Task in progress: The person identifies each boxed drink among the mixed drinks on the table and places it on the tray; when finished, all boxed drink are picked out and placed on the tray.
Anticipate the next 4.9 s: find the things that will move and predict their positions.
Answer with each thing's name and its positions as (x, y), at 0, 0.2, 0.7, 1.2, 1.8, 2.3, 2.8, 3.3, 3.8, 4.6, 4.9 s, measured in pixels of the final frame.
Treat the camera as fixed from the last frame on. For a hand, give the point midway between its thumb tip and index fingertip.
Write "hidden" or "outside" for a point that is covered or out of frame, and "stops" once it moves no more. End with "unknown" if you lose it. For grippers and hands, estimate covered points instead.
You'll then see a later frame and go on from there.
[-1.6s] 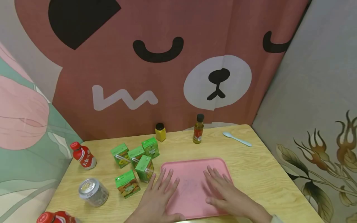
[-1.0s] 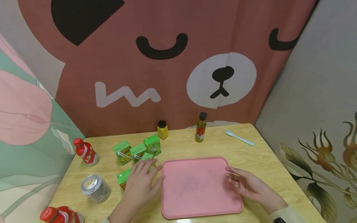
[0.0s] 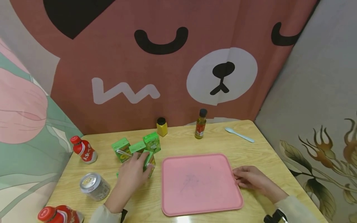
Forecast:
pink plastic tray: (200, 183) (200, 184) (201, 177) (204, 173) (208, 172) stops
green juice box with straw: (148, 162) (148, 162) (150, 163) (159, 164) (163, 162) (162, 160) (174, 156) (180, 152) stops
left hand: (152, 159) (152, 158) (154, 158) (164, 163) (169, 161) (170, 158) (180, 154) (187, 152) (189, 150) stops
right hand: (234, 173) (233, 175) (234, 171) (236, 167) (240, 166) stops

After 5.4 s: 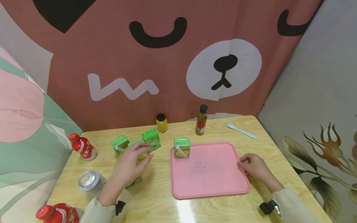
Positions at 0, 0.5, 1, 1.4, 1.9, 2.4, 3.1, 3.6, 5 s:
green and orange juice box: (131, 179) (127, 179) (134, 175) (138, 178) (143, 178) (146, 177) (147, 177) (160, 169) (203, 146)
left hand: (155, 154) (136, 172) (142, 172) (145, 175) (150, 178) (153, 177) (154, 176) (168, 169) (211, 145)

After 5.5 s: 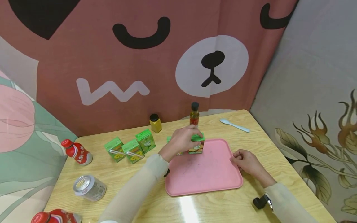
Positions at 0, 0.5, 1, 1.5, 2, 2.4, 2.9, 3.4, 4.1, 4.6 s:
green juice box with straw: (133, 151) (133, 151) (133, 151) (133, 151) (133, 152) (135, 156) (135, 157) (137, 159) (140, 157) (158, 151)
left hand: (204, 142) (203, 142) (203, 139) (146, 140) (138, 147) (138, 151) (138, 153) (142, 156) (145, 154) (165, 149)

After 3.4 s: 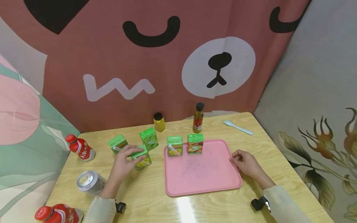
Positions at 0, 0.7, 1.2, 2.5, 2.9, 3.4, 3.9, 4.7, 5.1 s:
green juice box with straw: (141, 157) (143, 155) (163, 150) (216, 142) stops
left hand: (146, 155) (149, 153) (170, 148) (227, 141) (225, 140) (226, 142) (227, 139) (130, 133) (124, 143)

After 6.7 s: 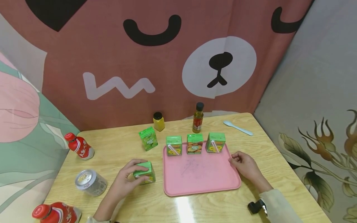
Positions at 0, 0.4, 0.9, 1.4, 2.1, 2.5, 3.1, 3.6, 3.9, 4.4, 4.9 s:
green juice box with straw: (144, 173) (144, 173) (147, 173) (156, 169) (174, 170) stops
left hand: (149, 175) (149, 175) (152, 174) (161, 171) (180, 173) (182, 173) (181, 173) (180, 171) (163, 145) (150, 134) (147, 140)

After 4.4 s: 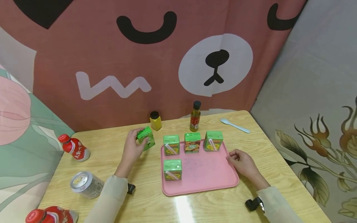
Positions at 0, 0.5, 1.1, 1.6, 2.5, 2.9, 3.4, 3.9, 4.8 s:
bright green juice box: (146, 138) (144, 144) (143, 148) (146, 163) (147, 165) (147, 165) (148, 153) (173, 144) (196, 156)
left hand: (147, 134) (144, 140) (146, 144) (150, 160) (152, 165) (150, 164) (152, 151) (178, 143) (204, 156)

